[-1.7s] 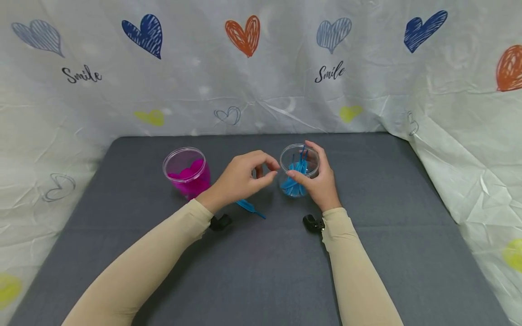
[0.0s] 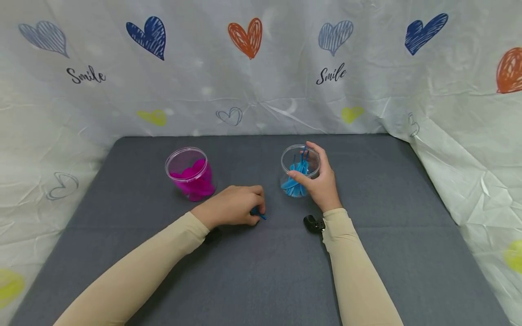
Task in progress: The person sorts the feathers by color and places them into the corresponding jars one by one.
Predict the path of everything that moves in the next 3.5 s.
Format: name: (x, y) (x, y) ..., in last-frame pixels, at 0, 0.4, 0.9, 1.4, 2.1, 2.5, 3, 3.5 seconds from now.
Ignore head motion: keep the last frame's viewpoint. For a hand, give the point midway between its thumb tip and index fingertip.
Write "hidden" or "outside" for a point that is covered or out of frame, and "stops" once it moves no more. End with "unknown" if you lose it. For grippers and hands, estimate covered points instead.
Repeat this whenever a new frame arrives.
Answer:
blue feather: (255, 212) (256, 214) (257, 212) (264, 196) (271, 142) (305, 146) (305, 157) (305, 166)
left hand: (245, 216) (243, 216) (247, 214) (258, 197) (272, 143) (285, 135) (288, 143) (282, 151)

